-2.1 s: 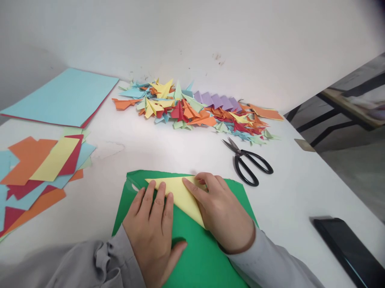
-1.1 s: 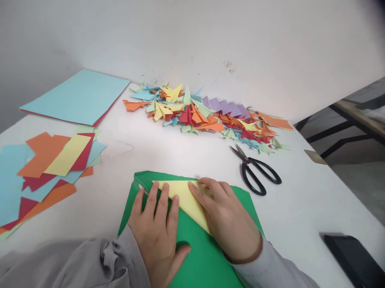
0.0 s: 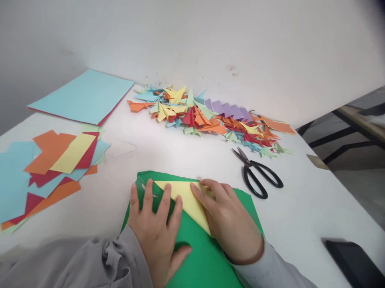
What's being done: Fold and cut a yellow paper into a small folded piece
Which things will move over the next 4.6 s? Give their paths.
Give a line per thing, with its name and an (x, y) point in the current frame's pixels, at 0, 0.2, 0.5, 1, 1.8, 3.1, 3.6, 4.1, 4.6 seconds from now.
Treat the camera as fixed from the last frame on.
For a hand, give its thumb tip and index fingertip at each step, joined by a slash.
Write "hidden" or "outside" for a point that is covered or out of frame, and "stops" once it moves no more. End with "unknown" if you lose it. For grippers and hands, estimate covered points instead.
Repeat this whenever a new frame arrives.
left hand: (182, 237)/(181, 199) (186, 238)/(182, 198) (182, 237)/(182, 199) (184, 238)/(182, 198) (190, 243)/(172, 193) (188, 271)/(190, 211) (188, 277)/(191, 213) (191, 245)/(178, 188) (189, 241)/(175, 186)

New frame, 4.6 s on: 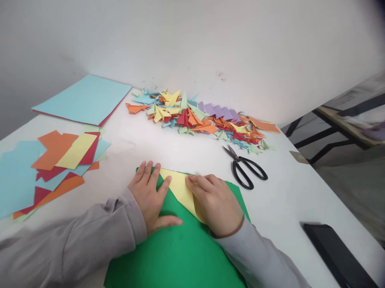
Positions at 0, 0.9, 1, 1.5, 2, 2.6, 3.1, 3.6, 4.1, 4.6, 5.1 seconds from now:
folded yellow paper: (185, 192) (188, 198) (188, 198) (188, 199) (181, 205) (178, 220) (175, 209) (179, 226) (177, 220) (174, 224) (168, 216)
left hand: (183, 222)/(171, 178) (188, 281)/(198, 215) (188, 287)/(201, 221) (194, 242)/(178, 190) (164, 184)/(166, 169) (163, 183)/(170, 153) (162, 173)/(176, 158) (168, 176)/(176, 163) (166, 175)/(175, 169) (166, 174)/(171, 171) (165, 172)/(172, 170)
right hand: (194, 188)/(186, 180) (191, 190)/(187, 183) (192, 190)/(186, 183) (194, 187)/(185, 182) (189, 191)/(184, 190) (163, 192)/(165, 177) (168, 181)/(169, 168) (164, 188)/(169, 185) (167, 185)/(170, 178) (163, 203)/(170, 209) (158, 247)/(166, 249)

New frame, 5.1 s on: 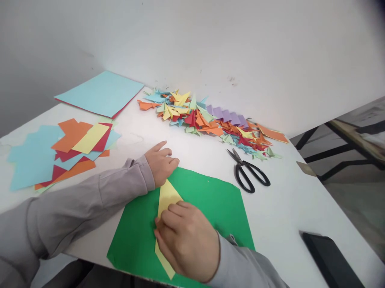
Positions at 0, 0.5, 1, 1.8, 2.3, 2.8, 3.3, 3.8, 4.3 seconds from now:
folded yellow paper: (168, 203) (173, 204) (178, 187) (171, 206) (171, 207) (190, 195) (185, 142) (200, 135) (184, 151)
left hand: (169, 164)/(176, 163) (169, 167)/(181, 163) (174, 169)/(179, 168) (177, 170)/(182, 165) (171, 164)/(182, 156) (179, 174)/(178, 162) (174, 145)/(165, 144) (184, 131)/(186, 135) (175, 134)/(189, 138)
right hand: (157, 226)/(164, 231) (167, 197)/(164, 188) (160, 211)/(164, 216) (168, 192)/(168, 192) (169, 193)/(167, 186) (185, 174)/(191, 164) (197, 170)/(203, 151) (198, 155)/(202, 140) (186, 173)/(186, 161)

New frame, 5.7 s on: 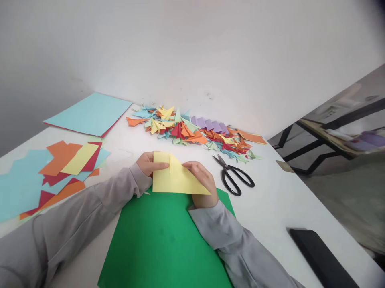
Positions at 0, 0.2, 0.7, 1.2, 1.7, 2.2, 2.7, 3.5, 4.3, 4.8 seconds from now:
folded yellow paper: (174, 177) (169, 179) (171, 159) (181, 171) (184, 172) (188, 173) (183, 180) (176, 195) (186, 169) (182, 160)
left hand: (172, 165)/(171, 160) (173, 164)/(170, 161) (163, 153)/(156, 151) (171, 161)/(161, 154) (173, 166)/(165, 157) (170, 170)/(171, 158) (178, 173)/(173, 177) (176, 184)/(164, 188) (175, 189)/(184, 169) (179, 178)/(181, 165)
right hand: (193, 166)/(184, 167) (177, 177)/(179, 170) (185, 170)/(183, 162) (189, 164)/(186, 162) (193, 162)/(192, 160) (196, 160)/(195, 159) (185, 166)/(185, 168) (205, 153)/(201, 166) (196, 159)/(197, 161) (183, 174)/(187, 161)

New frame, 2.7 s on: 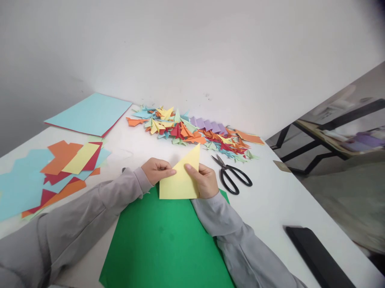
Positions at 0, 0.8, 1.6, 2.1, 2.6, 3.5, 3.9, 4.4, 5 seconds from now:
folded yellow paper: (182, 178) (175, 193) (186, 168) (182, 159) (184, 156) (183, 163) (185, 164) (189, 167) (190, 171)
left hand: (178, 172)/(173, 176) (176, 183)/(164, 186) (174, 188)/(183, 168) (179, 177)/(180, 164) (175, 169)/(173, 167) (174, 173)/(174, 165) (176, 172)/(174, 168) (175, 171)/(174, 168) (168, 170)/(174, 169)
right hand: (185, 166)/(184, 167) (203, 153)/(200, 165) (195, 159)/(196, 161) (183, 173)/(187, 161) (182, 171)/(186, 164) (181, 170)/(184, 164) (180, 171)/(183, 167) (183, 171)/(187, 168) (183, 175)/(186, 170)

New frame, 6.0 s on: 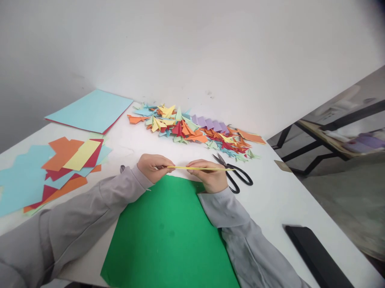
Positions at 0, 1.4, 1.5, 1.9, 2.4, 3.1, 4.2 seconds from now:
folded yellow paper: (192, 168) (184, 164) (184, 164) (184, 165) (182, 161) (181, 159) (175, 165)
left hand: (174, 168)/(177, 170) (178, 174)/(173, 174) (178, 173)/(172, 173) (177, 174)/(173, 172) (177, 172)/(171, 171) (178, 168)/(170, 168) (178, 164)/(171, 161)
right hand: (188, 170)/(189, 168) (180, 173)/(182, 171) (182, 170)/(182, 170) (182, 168)/(182, 170) (175, 176)/(178, 173) (177, 169)/(180, 173) (180, 172)/(185, 177)

